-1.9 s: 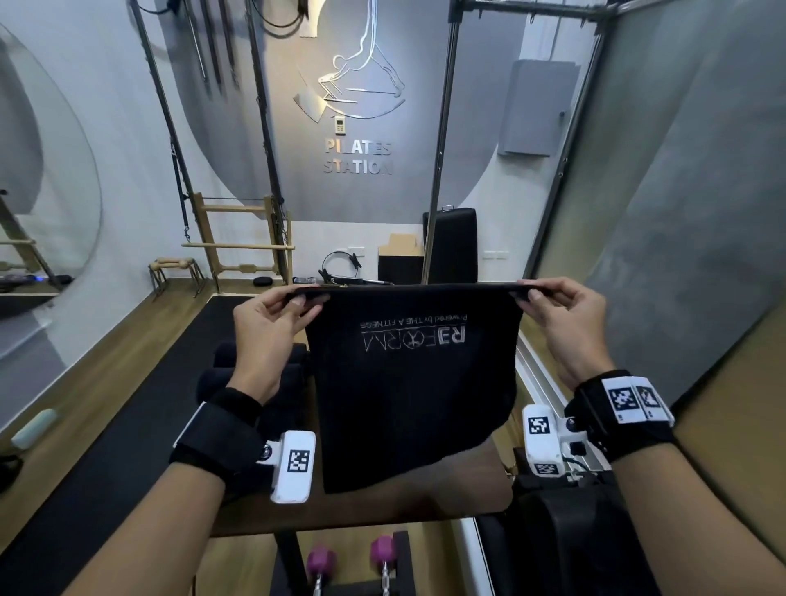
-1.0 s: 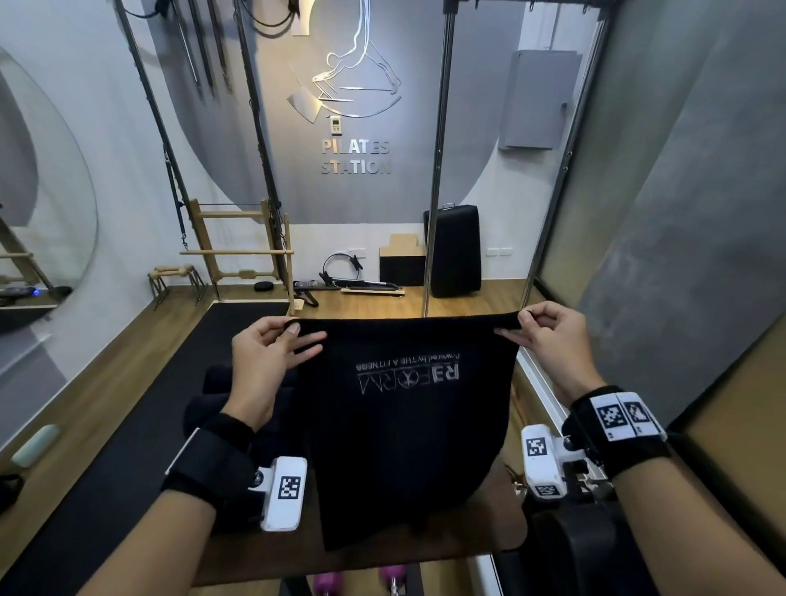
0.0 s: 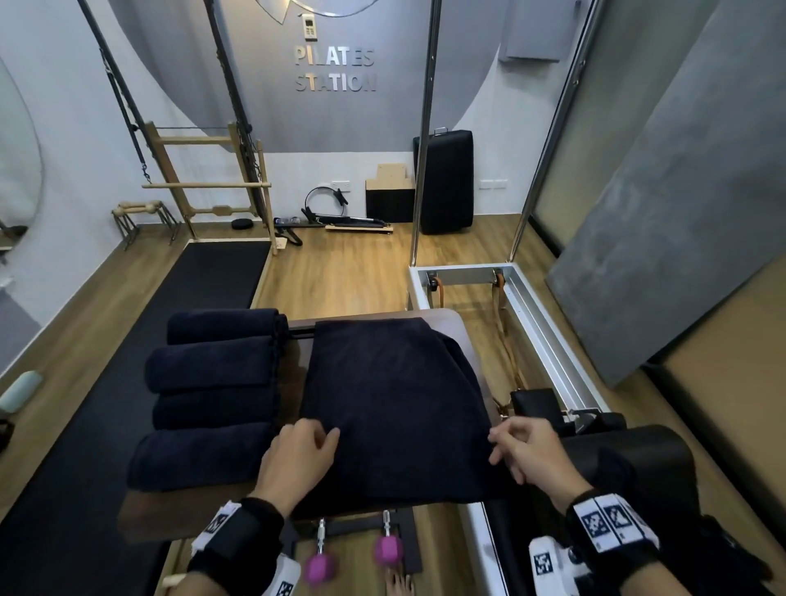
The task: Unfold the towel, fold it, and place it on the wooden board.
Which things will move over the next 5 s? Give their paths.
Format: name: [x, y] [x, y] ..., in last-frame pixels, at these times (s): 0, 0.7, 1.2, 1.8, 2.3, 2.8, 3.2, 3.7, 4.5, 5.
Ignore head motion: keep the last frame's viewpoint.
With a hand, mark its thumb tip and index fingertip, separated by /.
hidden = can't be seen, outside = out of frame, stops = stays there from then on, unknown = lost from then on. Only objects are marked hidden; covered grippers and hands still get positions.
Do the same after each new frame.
dark navy towel with logo: [395, 412] [397, 408] [401, 408] [392, 411] [390, 413] [387, 431] [395, 409] [400, 404] [397, 415] [394, 425]
left hand: [341, 424]/[329, 447] [412, 393]/[394, 340] [411, 393]/[393, 340] [393, 405]/[387, 373] [345, 530]/[353, 458] [319, 481]/[327, 478] [330, 374]/[327, 378] [348, 360]/[338, 345] [375, 428]/[376, 414] [377, 539]/[382, 510]
right hand: [495, 426]/[494, 440] [448, 342]/[446, 339] [455, 328]/[466, 335] [450, 382]/[452, 381] [466, 515]/[447, 460] [477, 481]/[463, 479] [460, 376]/[461, 372] [468, 354]/[459, 347] [442, 478]/[426, 478] [410, 530]/[400, 501]

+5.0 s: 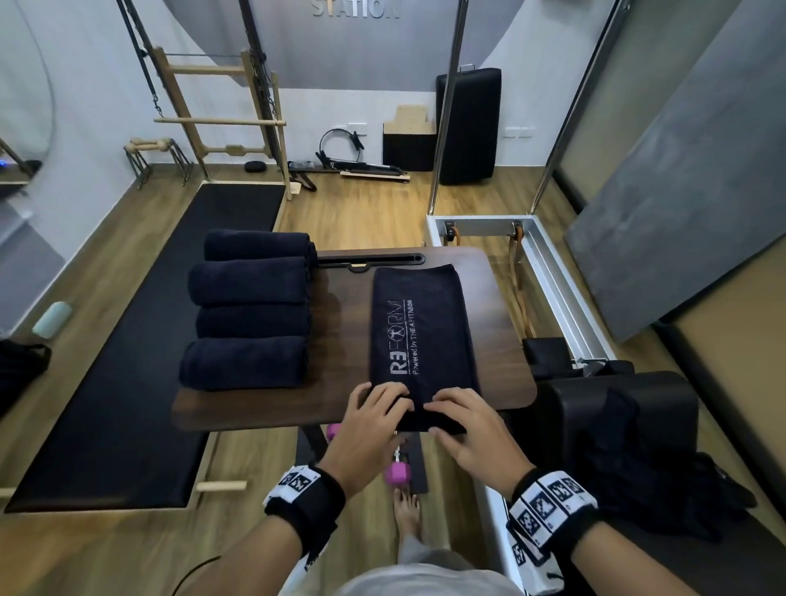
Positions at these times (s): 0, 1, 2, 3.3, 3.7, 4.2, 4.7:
dark navy towel with logo: [421, 344] [421, 340] [423, 331] [418, 312] [418, 306] [419, 304] [418, 295]
left hand: [404, 439]/[409, 415] [392, 371]/[395, 376] [401, 372]/[409, 365] [404, 311]/[400, 313] [408, 299]/[403, 310] [406, 283]/[397, 270] [406, 250]/[389, 267]
right hand: [436, 431]/[427, 407] [463, 413]/[452, 392] [446, 365]/[452, 355] [432, 327]/[429, 324] [424, 321]/[434, 305] [428, 286]/[432, 283] [434, 268]/[437, 278]

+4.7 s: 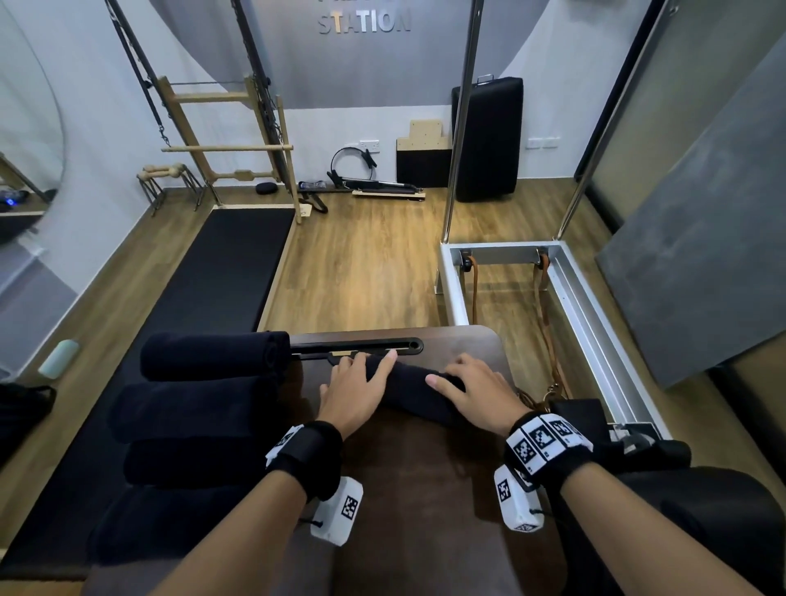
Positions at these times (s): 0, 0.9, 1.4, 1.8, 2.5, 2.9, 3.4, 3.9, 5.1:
dark navy towel with logo: [415, 390] [430, 416] [353, 443] [186, 467] [176, 466] stops
left hand: [393, 354]/[377, 361] [399, 373]/[385, 384] [289, 408]/[278, 414] [89, 442]/[88, 453] [76, 468]/[96, 449] [122, 489]/[133, 491] outside outside outside
right hand: [429, 377]/[436, 380] [449, 395]/[478, 425] [382, 416]/[393, 417] [223, 462]/[251, 432] [203, 462]/[244, 436] [297, 477]/[305, 471] outside outside outside

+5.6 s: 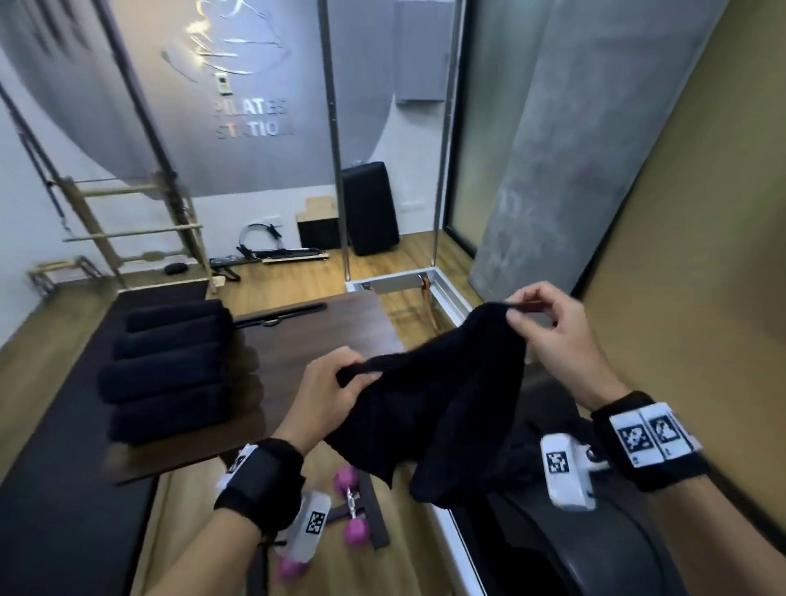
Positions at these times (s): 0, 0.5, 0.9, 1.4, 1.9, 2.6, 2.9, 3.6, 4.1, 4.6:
dark navy towel with logo: [442, 406] [363, 439] [322, 466] [336, 437] [332, 430] [335, 361] [334, 371] [333, 384] stops
left hand: [374, 373]/[366, 379] [352, 381]/[346, 380] [344, 371]/[331, 376] [233, 400]/[245, 396] [216, 353]/[197, 371] [258, 288]/[257, 293] [263, 293]/[262, 297] [281, 323]/[276, 316] [271, 409]/[268, 403] [270, 412]/[269, 420]
right hand: [506, 313]/[511, 306] [390, 354]/[384, 354] [364, 353]/[358, 348] [392, 323]/[397, 319] [416, 304]/[423, 304] [387, 268]/[388, 271] [374, 277]/[374, 280] [372, 297]/[371, 295] [390, 368]/[391, 369] [404, 374]/[408, 380]

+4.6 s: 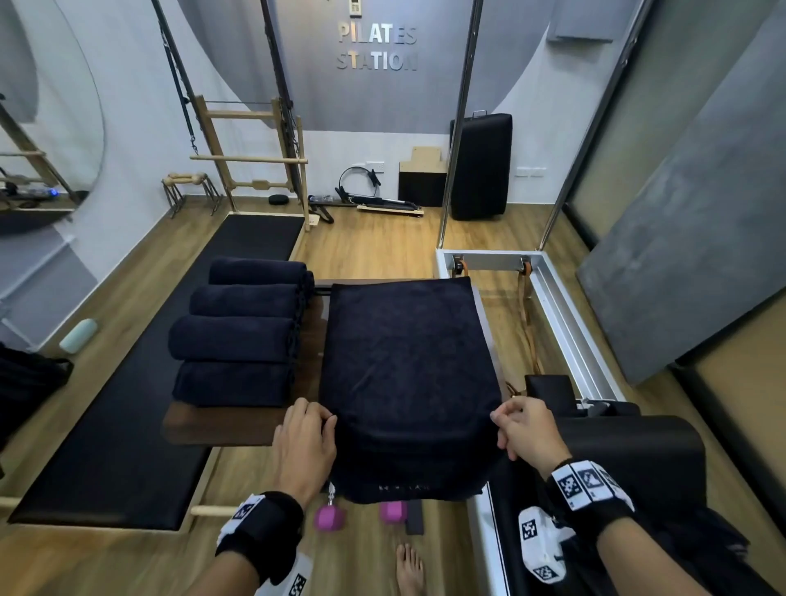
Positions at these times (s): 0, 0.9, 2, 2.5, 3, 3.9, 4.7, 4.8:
dark navy towel with logo: [408, 387] [407, 378] [406, 361] [407, 359] [420, 348] [411, 342] [410, 313] [408, 306]
left hand: [331, 417]/[328, 425] [362, 343]/[355, 332] [363, 424]/[354, 388] [347, 430]/[350, 424] [340, 306]/[345, 303] [348, 292]/[346, 293] [342, 252]/[335, 249] [337, 249]/[328, 246]
right hand: [497, 413]/[500, 422] [463, 343]/[466, 347] [489, 419]/[491, 406] [486, 444]/[481, 429] [508, 314]/[510, 311] [464, 286]/[465, 287] [495, 267]/[498, 258] [505, 256]/[509, 250]

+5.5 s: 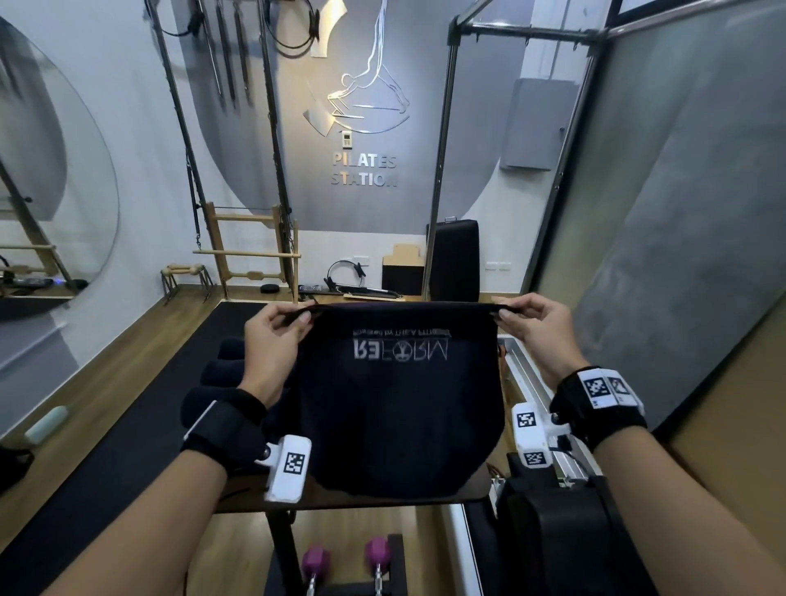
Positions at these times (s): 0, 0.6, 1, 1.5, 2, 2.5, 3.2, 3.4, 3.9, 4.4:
dark navy towel with logo: [400, 396] [389, 397] [404, 416] [391, 349] [385, 423] [392, 427] [391, 437] stops
left hand: [305, 319]/[305, 315] [281, 337]/[284, 328] [287, 328]/[278, 326] [299, 302]/[297, 295] [318, 441]/[313, 462] [363, 419]/[353, 432] [410, 426]/[391, 381] [411, 426]/[392, 382] [411, 425]/[392, 383] [409, 419]/[389, 385]
right hand: [503, 318]/[503, 313] [507, 328]/[507, 325] [524, 317]/[520, 325] [496, 302]/[492, 302] [471, 440]/[466, 454] [470, 417]/[469, 426] [435, 380]/[440, 381] [438, 373]/[444, 375] [459, 363]/[460, 357] [437, 383]/[435, 383]

